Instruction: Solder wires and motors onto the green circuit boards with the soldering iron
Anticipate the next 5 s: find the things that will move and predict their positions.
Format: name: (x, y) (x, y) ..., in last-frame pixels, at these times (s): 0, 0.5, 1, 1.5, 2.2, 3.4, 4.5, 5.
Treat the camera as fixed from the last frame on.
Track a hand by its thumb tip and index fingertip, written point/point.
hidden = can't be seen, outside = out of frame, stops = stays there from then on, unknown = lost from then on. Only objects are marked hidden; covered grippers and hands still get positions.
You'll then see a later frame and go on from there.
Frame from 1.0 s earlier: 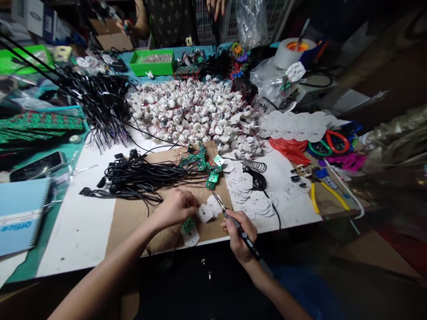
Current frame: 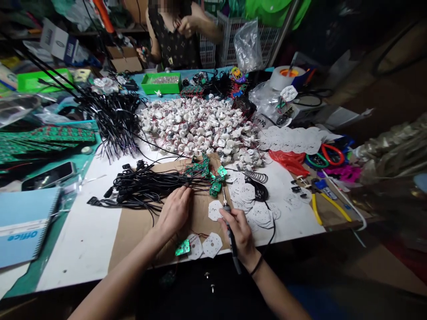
soldering iron: (231, 234) (274, 237) (309, 223) (295, 211) (253, 241) (236, 251) (245, 247) (241, 248)
left hand: (185, 197)/(193, 189) (188, 190)/(184, 182) (202, 201)/(198, 205) (201, 199)/(204, 198) (201, 204)/(200, 209) (204, 206)/(202, 211) (201, 208)/(202, 208) (201, 210)/(201, 212)
right hand: (223, 218)/(219, 208) (259, 219)/(255, 210) (283, 202)/(277, 199) (276, 195)/(271, 195) (238, 224)/(232, 219) (224, 235)/(219, 231) (230, 230)/(224, 225) (226, 233)/(220, 228)

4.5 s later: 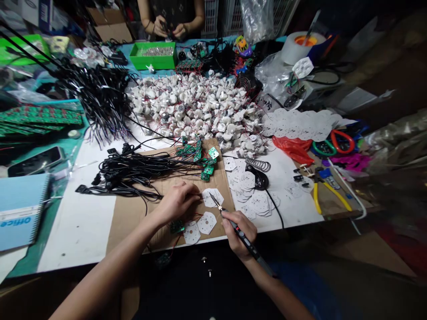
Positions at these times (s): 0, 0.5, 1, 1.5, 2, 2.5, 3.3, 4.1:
small white motor: hidden hidden hidden hidden hidden hidden (211, 127) (172, 207)
left hand: (198, 196)/(199, 196) (197, 198)/(198, 200) (198, 197)/(198, 200) (198, 197)/(199, 201) (198, 197)/(198, 201) (198, 174)/(198, 176) (213, 126)/(210, 126) (178, 179)/(177, 182)

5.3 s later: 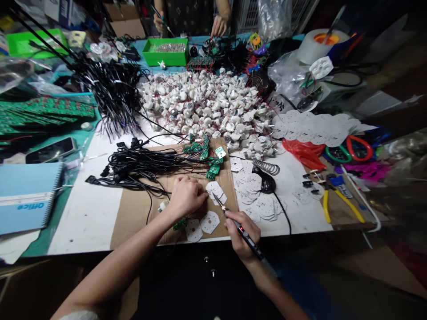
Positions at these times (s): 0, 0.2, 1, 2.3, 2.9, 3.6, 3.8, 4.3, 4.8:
soldering iron: (243, 232) (242, 232) (238, 232) (237, 230) (245, 228) (252, 227) (278, 228) (298, 217) (299, 219)
white hexagonal plate: (215, 191) (215, 191) (215, 191) (215, 191) (215, 191) (208, 213) (204, 218) stops
left hand: (206, 193)/(201, 198) (205, 193)/(201, 197) (204, 192)/(201, 196) (203, 192)/(199, 198) (203, 193)/(200, 199) (205, 185)/(203, 184) (206, 185)/(195, 192) (208, 190)/(209, 192) (206, 192)/(204, 196)
right hand: (230, 219)/(226, 214) (229, 219)/(224, 214) (225, 218)/(220, 214) (224, 217)/(219, 211) (233, 217)/(228, 211) (241, 216)/(236, 210) (265, 214)/(261, 206) (282, 196)/(279, 192) (282, 196)/(279, 191)

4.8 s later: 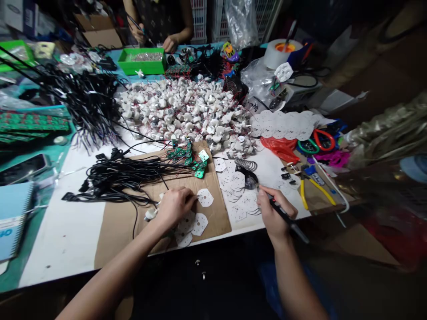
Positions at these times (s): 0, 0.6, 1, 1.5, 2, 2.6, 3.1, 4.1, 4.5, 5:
soldering iron: (278, 209) (234, 230) (230, 229) (228, 233) (233, 229) (233, 225) (235, 222) (228, 224) (237, 223) (237, 226)
left hand: (194, 196)/(192, 199) (191, 202)/(190, 205) (190, 202)/(190, 205) (191, 202)/(190, 206) (190, 200)/(190, 204) (197, 196)/(197, 199) (199, 193)/(198, 198) (197, 194)/(197, 197) (198, 194)/(197, 197) (205, 133)/(198, 135)
right hand: (261, 190)/(259, 186) (221, 219)/(216, 214) (217, 218)/(212, 214) (217, 221)/(211, 216) (222, 219)/(216, 214) (223, 216)/(217, 211) (224, 213)/(220, 208) (219, 216)/(214, 211) (227, 215)/(222, 210) (227, 215)/(223, 210)

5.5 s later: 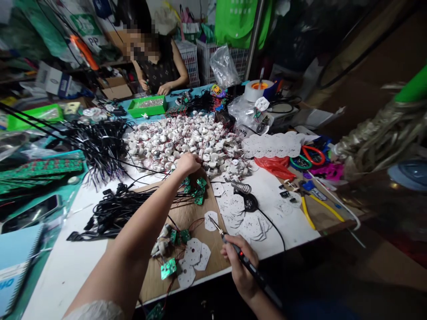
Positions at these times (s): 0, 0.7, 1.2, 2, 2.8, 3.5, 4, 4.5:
soldering iron: (240, 254) (241, 256) (242, 255) (243, 255) (231, 249) (222, 242) (221, 242) (233, 258)
left hand: (198, 166)/(200, 163) (185, 164)/(181, 163) (189, 213)/(191, 213) (200, 220)/(201, 222) (202, 224)/(203, 223) (201, 226)/(203, 226) (200, 224)/(201, 227) (200, 219)/(199, 223)
right hand: (229, 245)/(224, 239) (228, 245)/(223, 239) (229, 244)/(225, 238) (230, 244)/(226, 238) (215, 230)/(213, 221) (207, 222)/(205, 213) (206, 223)/(204, 215) (222, 242)/(217, 235)

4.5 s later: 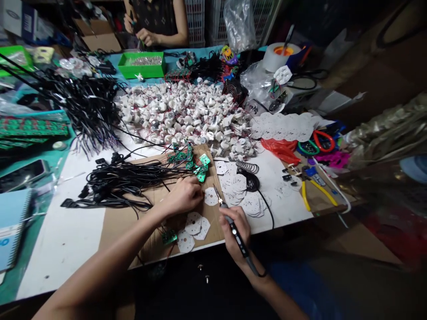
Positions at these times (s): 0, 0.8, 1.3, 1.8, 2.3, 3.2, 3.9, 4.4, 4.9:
soldering iron: (234, 231) (234, 230) (233, 230) (237, 227) (235, 227) (246, 231) (246, 195) (229, 201) (263, 223)
small stack of white plates: hidden hidden hidden hidden hidden (236, 188) (235, 190) (220, 193) (219, 194)
left hand: (201, 195)/(199, 198) (198, 195)/(200, 198) (199, 196)/(200, 197) (198, 196)/(200, 197) (199, 195)/(200, 197) (199, 200)/(200, 204) (197, 195)/(196, 198) (196, 186)/(189, 194) (202, 196)/(202, 196)
right hand: (224, 217)/(219, 210) (225, 220)/(219, 216) (223, 219)/(217, 216) (227, 216)/(221, 213) (225, 216)/(219, 212) (233, 217)/(229, 207) (236, 191)/(230, 184) (223, 197)/(215, 190) (249, 212)/(241, 196)

